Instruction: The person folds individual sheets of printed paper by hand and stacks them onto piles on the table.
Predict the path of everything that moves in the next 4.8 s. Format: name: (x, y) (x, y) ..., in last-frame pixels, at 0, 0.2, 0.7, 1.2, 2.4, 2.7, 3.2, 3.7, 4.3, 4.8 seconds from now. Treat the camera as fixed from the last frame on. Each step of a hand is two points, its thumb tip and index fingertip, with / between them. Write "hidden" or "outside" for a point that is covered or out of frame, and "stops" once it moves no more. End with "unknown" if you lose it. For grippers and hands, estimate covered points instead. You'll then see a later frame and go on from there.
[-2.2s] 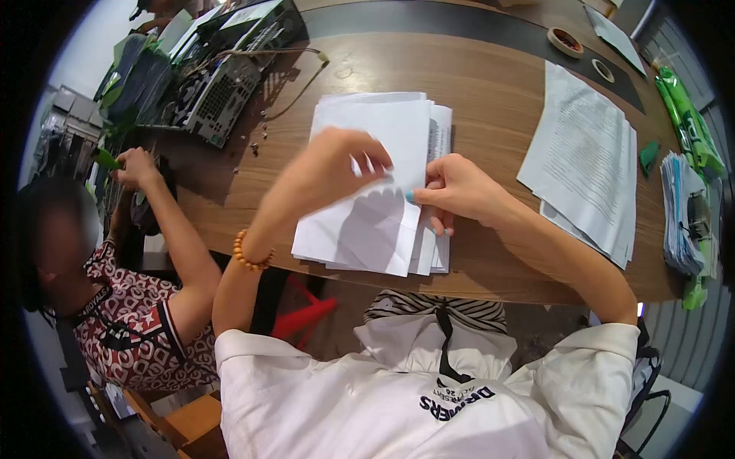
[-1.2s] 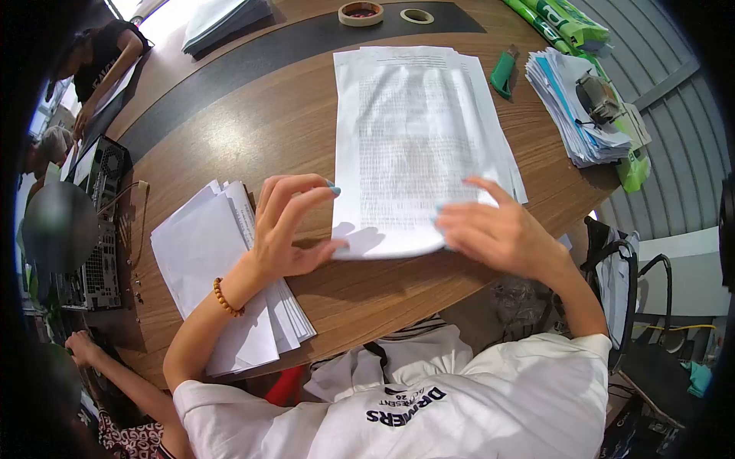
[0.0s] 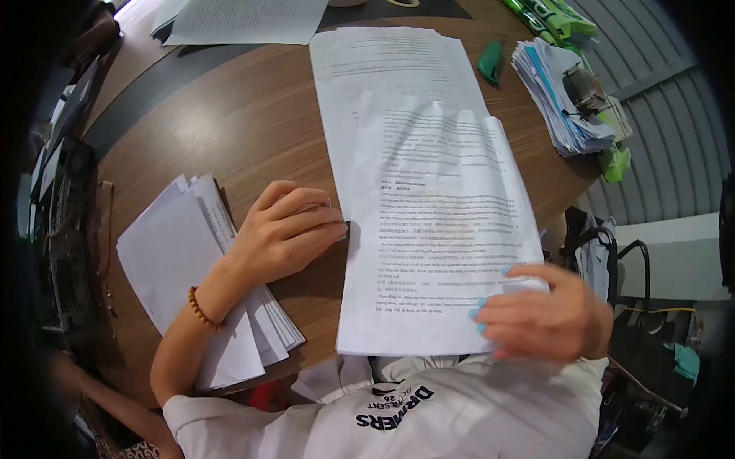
wrinkled printed sheet with blank back: (434, 229) (449, 223) (452, 225) (424, 229) (430, 178) (426, 182) (432, 182) (436, 182) (425, 197) (154, 172)
left hand: (328, 237)/(337, 230) (344, 244)/(359, 227) (337, 249)/(367, 226) (324, 222)/(346, 209) (339, 243)/(360, 205) (338, 237)/(355, 204) (329, 219)/(363, 201) (323, 224)/(376, 230) (355, 235)/(363, 218) (135, 428)/(122, 389)
right hand: (495, 346)/(502, 329) (555, 249)/(549, 234) (527, 243)/(517, 224) (503, 249)/(500, 242) (495, 233)/(499, 215) (490, 240)/(497, 227) (477, 236)/(470, 223) (472, 257)/(451, 243) (482, 276)/(483, 248) (316, 117)/(319, 119)

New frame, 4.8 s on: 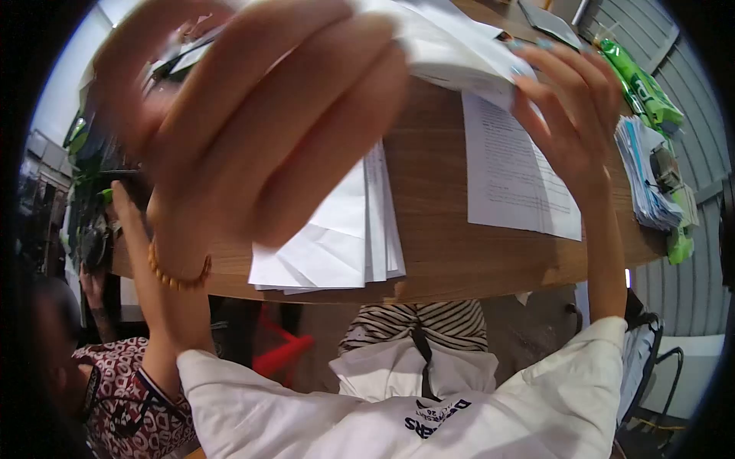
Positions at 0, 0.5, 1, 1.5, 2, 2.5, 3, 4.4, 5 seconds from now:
wrinkled printed sheet with blank back: (448, 48) (305, 207) (307, 201) (307, 204) (316, 196) stops
faintly printed sheet with blank back: (532, 112) (532, 112) (430, 68) (519, 122) (543, 123) (543, 123) (566, 107) (522, 189) (511, 194)
table of contents sheet with pictures on back: hidden (299, 92) (302, 89) (453, 142) (468, 170) (458, 170) (468, 185) stops
flat sheet with dense text: hidden (491, 99) (498, 100) (592, 160) (555, 150) stops
left hand: (360, 107)/(388, 83) (359, 282)/(355, 272) (348, 275)/(357, 254) (350, 262)/(363, 185) (366, 254)/(369, 166) (389, 160)/(383, 150) (421, 167)/(404, 170) (466, 237)/(504, 225) (474, 237)/(493, 225)
right hand: (515, 87)/(524, 83) (365, 163)/(353, 154) (388, 129)/(367, 112) (537, 191)/(526, 178) (535, 279)/(538, 260) (519, 262)/(516, 247) (565, 197)/(621, 155) (541, 268)/(557, 253) (482, 304)/(491, 256)

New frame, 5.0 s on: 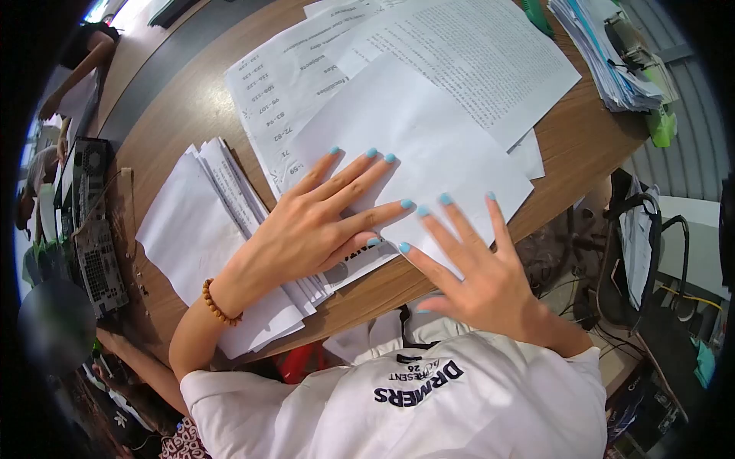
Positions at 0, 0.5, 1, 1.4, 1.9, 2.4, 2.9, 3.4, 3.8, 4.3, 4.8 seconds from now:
faintly printed sheet with blank back: (411, 161) (406, 167) (393, 171) outside (133, 191) (170, 243) (181, 268) (207, 265) (214, 257) stops
flat sheet with dense text: (471, 63) (471, 63) (471, 63) (471, 63) (471, 63) (471, 63) (471, 63) (471, 63) (471, 63) (528, 50) (500, 57)
left hand: (379, 240)/(403, 207) (330, 179)/(356, 133) (262, 117)/(319, 106) (66, 159)/(100, 76) (78, 318)/(61, 279) (83, 313)/(69, 277) (251, 352)/(224, 333) (288, 337)/(274, 322) (334, 250)/(291, 254) (314, 224)/(292, 243) (297, 202)/(280, 237)
right hand: (420, 305)/(412, 249) (450, 290)/(443, 269) (441, 261)/(431, 243) (630, 56)/(612, 9) (242, 248)/(223, 255) (209, 208)/(213, 207) (185, 200)/(177, 201) (236, 194)/(226, 206) (247, 207)/(231, 211) (433, 116)/(428, 43) (515, 97)/(523, 87)

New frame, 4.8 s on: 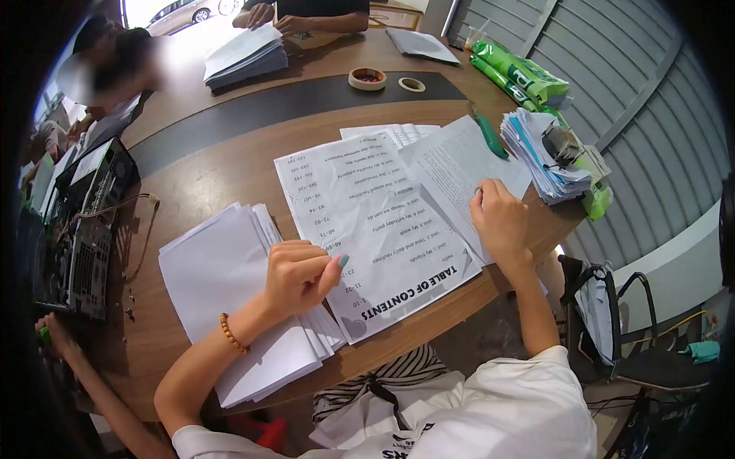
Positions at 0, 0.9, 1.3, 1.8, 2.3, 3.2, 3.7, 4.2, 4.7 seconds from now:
table of contents sheet with pictures on back: (373, 229) (391, 239) (363, 200) (368, 198) (402, 150) (397, 243) (393, 256) (398, 261) (399, 254)
flat sheet with dense text: (465, 178) (472, 162) stops
left hand: (339, 255)/(316, 282) (349, 320)/(343, 284) (358, 274)/(367, 242) (350, 269)/(353, 228) (302, 213)/(281, 176) (320, 230)/(313, 199) (294, 207)/(313, 190) (327, 236)/(324, 208) (323, 234)/(320, 203)
right hand: (475, 201)/(480, 194) (463, 213)/(453, 198) (364, 168)/(352, 161) (430, 239)/(438, 198) (495, 128)/(484, 114) (462, 210)/(453, 199) (466, 192)/(459, 189) (464, 189)/(458, 191) (365, 202)/(368, 195)

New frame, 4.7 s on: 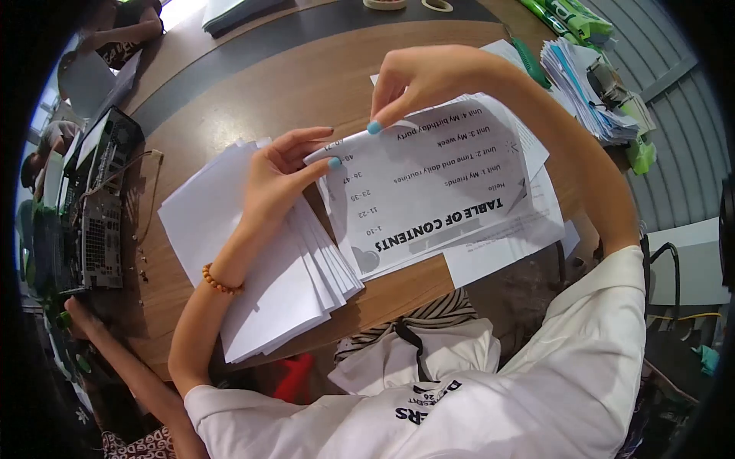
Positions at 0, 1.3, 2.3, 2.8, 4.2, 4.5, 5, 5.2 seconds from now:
table of contents sheet with pictures on back: (425, 186) (434, 211) (253, 250) (241, 246) stops
creased double-sided text sheet: (505, 247) (505, 247) (505, 247) (466, 182) (445, 245) (445, 247) (435, 163) (430, 172)
left hand: (334, 164)/(330, 129) (340, 164)/(350, 151) (302, 202)/(303, 193) (293, 197)/(293, 194) (362, 248)/(378, 241) (359, 256)/(377, 246) (357, 219)/(362, 199) (355, 219)/(353, 178)
right hand: (381, 124)/(387, 117) (524, 140)/(541, 132) (317, 280)/(331, 299) (463, 147)/(472, 111) (515, 218)/(515, 194) (518, 230)/(514, 217) (510, 235)/(519, 235) (505, 237)/(518, 236)

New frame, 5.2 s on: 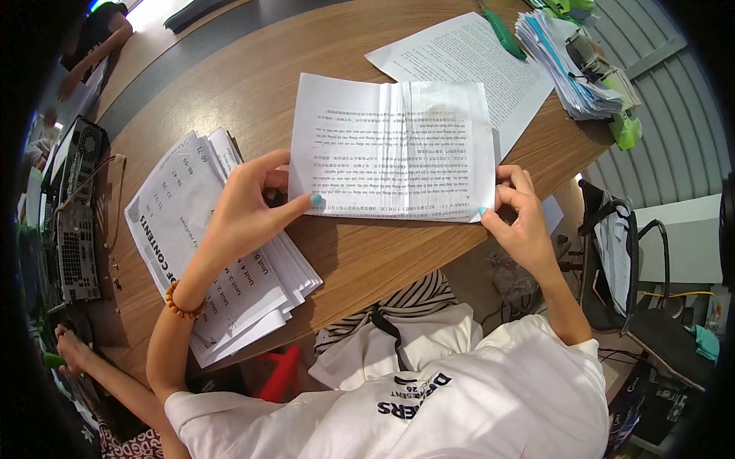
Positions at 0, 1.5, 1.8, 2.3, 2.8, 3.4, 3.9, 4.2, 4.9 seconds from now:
creased double-sided text sheet: (393, 149) (339, 138) (358, 139) (347, 133) (340, 138) (323, 131) (295, 88) (279, 92) (302, 86)
left hand: (311, 204)/(308, 161) (269, 144)/(289, 135) (261, 132)/(281, 116) (254, 133)/(264, 121) (244, 125)/(265, 120) (224, 120)/(235, 122) (192, 114)/(208, 107) (172, 105)/(196, 94) (243, 129)/(246, 105)
right hand: (480, 216)/(495, 214) (404, 68)/(399, 66) (415, 50)/(400, 62) (406, 62)/(397, 56) (401, 69)/(388, 58) (397, 46)/(384, 52) (387, 98)/(385, 88) (388, 99)/(383, 90) (375, 75)/(375, 71)

